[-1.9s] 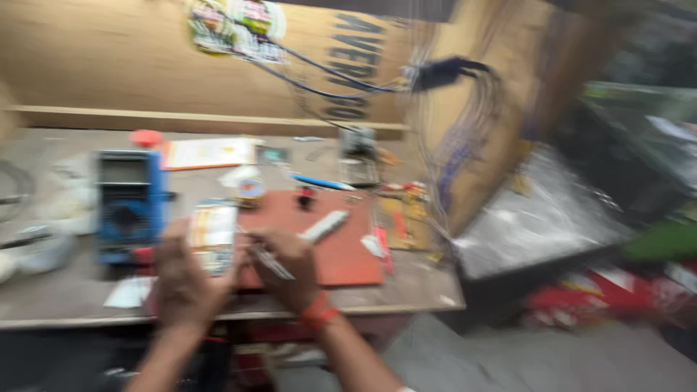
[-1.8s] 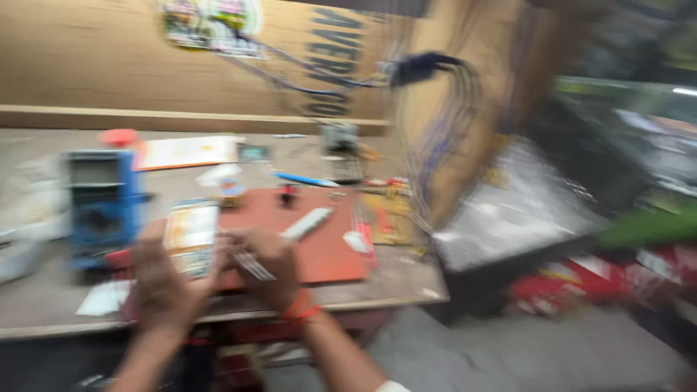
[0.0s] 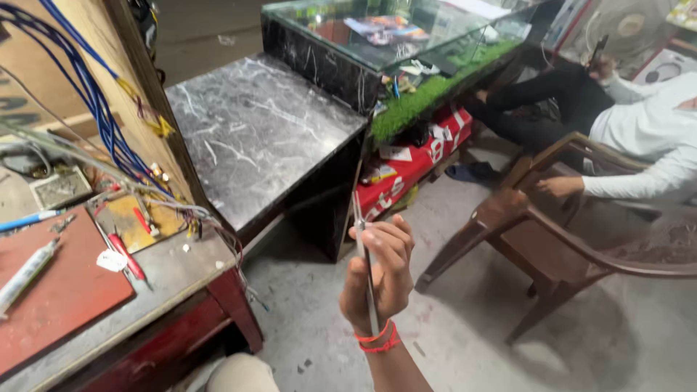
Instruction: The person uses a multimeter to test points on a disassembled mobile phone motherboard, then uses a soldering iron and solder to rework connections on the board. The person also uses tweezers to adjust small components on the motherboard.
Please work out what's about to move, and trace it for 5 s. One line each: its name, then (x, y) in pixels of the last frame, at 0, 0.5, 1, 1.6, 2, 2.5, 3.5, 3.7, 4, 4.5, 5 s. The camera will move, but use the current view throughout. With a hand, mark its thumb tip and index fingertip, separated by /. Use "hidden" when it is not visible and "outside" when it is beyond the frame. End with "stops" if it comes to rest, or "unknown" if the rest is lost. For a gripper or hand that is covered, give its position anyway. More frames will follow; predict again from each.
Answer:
metal tweezers: (365, 267) (315, 299) (374, 270) (85, 372) (1, 291) outside outside outside outside outside outside
right hand: (358, 255)/(370, 235) (298, 288)/(309, 270) (361, 258)/(373, 246) (55, 351)/(50, 343) outside outside outside outside outside outside outside

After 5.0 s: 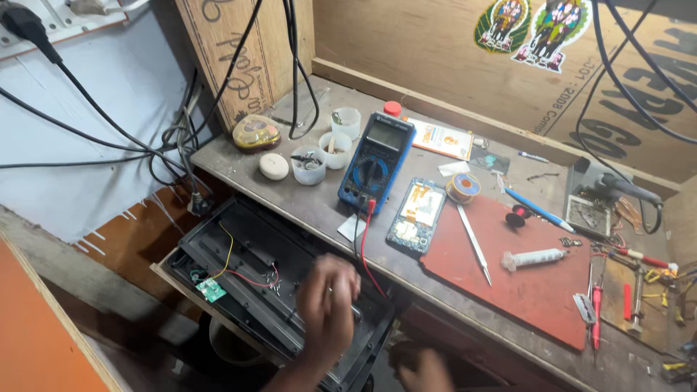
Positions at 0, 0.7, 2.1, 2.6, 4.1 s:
red multimeter probe with lead: (376, 283) (449, 376) (561, 354) (531, 357) (386, 273)
black multimeter probe with lead: (355, 245) outside (501, 325) (547, 339) (372, 273)
left hand: (343, 278)/(352, 282) outside/(415, 383) (510, 306)/(507, 309) (538, 370)/(544, 336) (392, 292)/(401, 295)
right hand: (391, 352)/(387, 341) (443, 361)/(435, 363) outside (584, 327)/(595, 307) (442, 222)/(405, 204)

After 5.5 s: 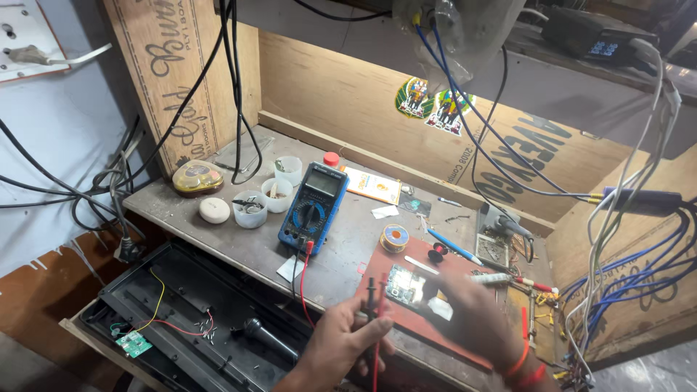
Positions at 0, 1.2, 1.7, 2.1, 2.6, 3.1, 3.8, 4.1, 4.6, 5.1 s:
red multimeter probe with lead: (380, 316) (483, 262) (486, 285) (491, 284) (496, 289) (490, 291) (487, 297) (489, 301) (491, 305) (491, 306)
black multimeter probe with lead: (370, 307) (385, 245) (385, 259) (386, 261) (372, 266) (371, 268) (375, 262) (384, 264) stops
left hand: (387, 318)/(386, 308) (378, 233)/(399, 256) (384, 253)/(393, 266) (380, 257)/(391, 267) (375, 261)/(381, 270) (379, 263)/(384, 273) (385, 257)/(391, 260) (388, 260)/(392, 263) (390, 264)/(391, 264) (394, 266)/(393, 270)
right hand: (417, 308)/(415, 273) (493, 258)/(488, 261) (482, 279)/(475, 281) (485, 283)/(479, 284) (493, 285)/(486, 287) (481, 286)/(478, 291) (481, 291)/(484, 290) stops

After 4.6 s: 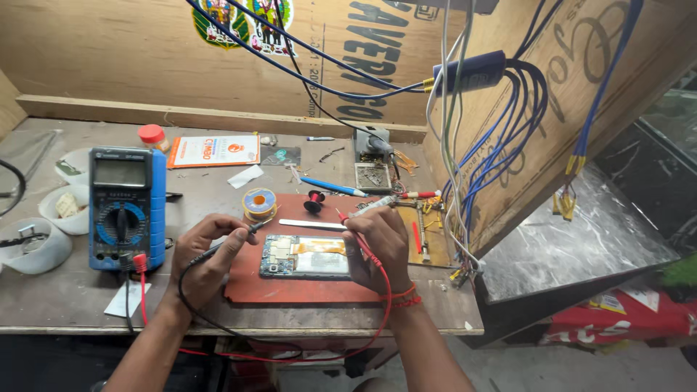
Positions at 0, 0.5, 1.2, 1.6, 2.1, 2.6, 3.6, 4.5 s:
red multimeter probe with lead: (357, 236) (360, 237) (343, 242) (306, 298) (319, 287) (343, 228) (313, 241) (318, 233)
black multimeter probe with lead: (234, 238) (236, 241) (234, 241) (234, 240) (233, 240) (247, 247) (237, 245) (234, 245)
left hand: (243, 233)/(247, 232) (247, 234)/(250, 238) (249, 229)/(250, 242) (247, 228)/(250, 240) (248, 228)/(250, 239) (263, 247)/(262, 242) stops
right hand: (346, 228)/(350, 224) (345, 229)/(351, 227) (352, 230)/(342, 220) (316, 311)/(307, 295) (332, 300)/(327, 294) (331, 231)/(324, 229) (311, 241)/(307, 244) (316, 234)/(311, 232)

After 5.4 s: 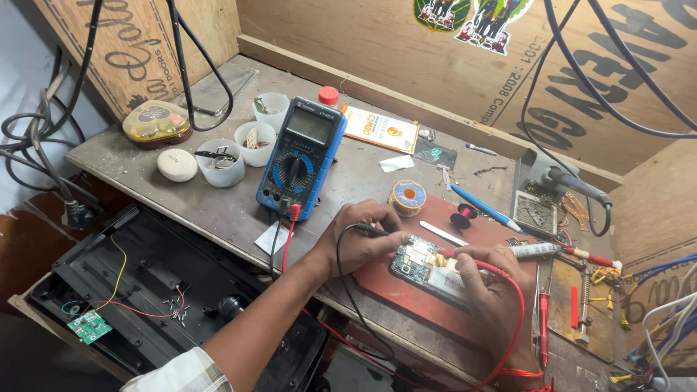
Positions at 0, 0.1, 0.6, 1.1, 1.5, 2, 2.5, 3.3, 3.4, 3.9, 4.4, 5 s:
red multimeter probe with lead: (466, 257) (470, 257) (459, 249) (475, 255) (465, 276) (460, 273) (461, 274) (464, 268) (465, 269) (461, 250) (406, 224) (412, 208)
black multimeter probe with lead: (377, 232) (377, 227) (381, 228) (382, 228) (381, 220) (380, 220) (380, 217) (379, 217) (378, 217) (378, 221) (380, 224) (403, 207)
left hand: (403, 239)/(397, 236) (402, 233)/(397, 229) (402, 230)/(404, 223) (404, 230)/(407, 223) (404, 218)/(395, 241) (405, 221)/(395, 243) (403, 216)/(394, 237) (402, 215)/(393, 237) (402, 215)/(393, 237) (405, 221)/(401, 229) (394, 230)/(413, 208) (398, 230)/(410, 192)
right hand: (463, 259)/(458, 252) (468, 257)/(463, 249) (435, 278)/(440, 257) (460, 266)/(454, 250) (466, 267)/(448, 276) (460, 267)/(443, 277) (458, 268)/(444, 277) (460, 268)/(446, 269) (460, 268)/(446, 268) (455, 265)/(453, 237) (407, 243)/(402, 214) (408, 226)/(406, 199)

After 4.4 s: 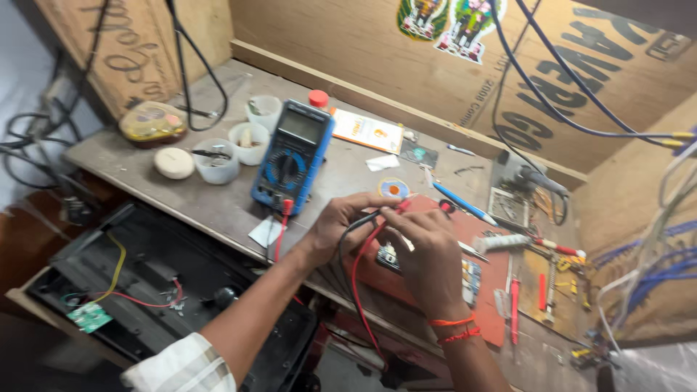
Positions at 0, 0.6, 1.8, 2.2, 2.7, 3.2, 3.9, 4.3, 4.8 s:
red multimeter probe with lead: (390, 218) (396, 203) (348, 267) (355, 196) stops
black multimeter probe with lead: (366, 219) (387, 203) (346, 200) (345, 190) stops
red precision screwdriver: (514, 309) (514, 309) (519, 303) (567, 273) (466, 200) (427, 204) (404, 218) stops
left hand: (378, 222)/(396, 202) (382, 223)/(393, 188) (363, 217)/(376, 183) (379, 222)/(393, 192) (376, 222)/(394, 192) (373, 215)/(392, 186) stops
right hand: (390, 234)/(386, 208) (391, 218)/(389, 194) (521, 333)/(533, 334) (543, 295)/(553, 284) (448, 220)/(470, 180) (431, 202)/(432, 168) (409, 224)/(412, 194) (404, 226)/(407, 198) (409, 224)/(412, 196)

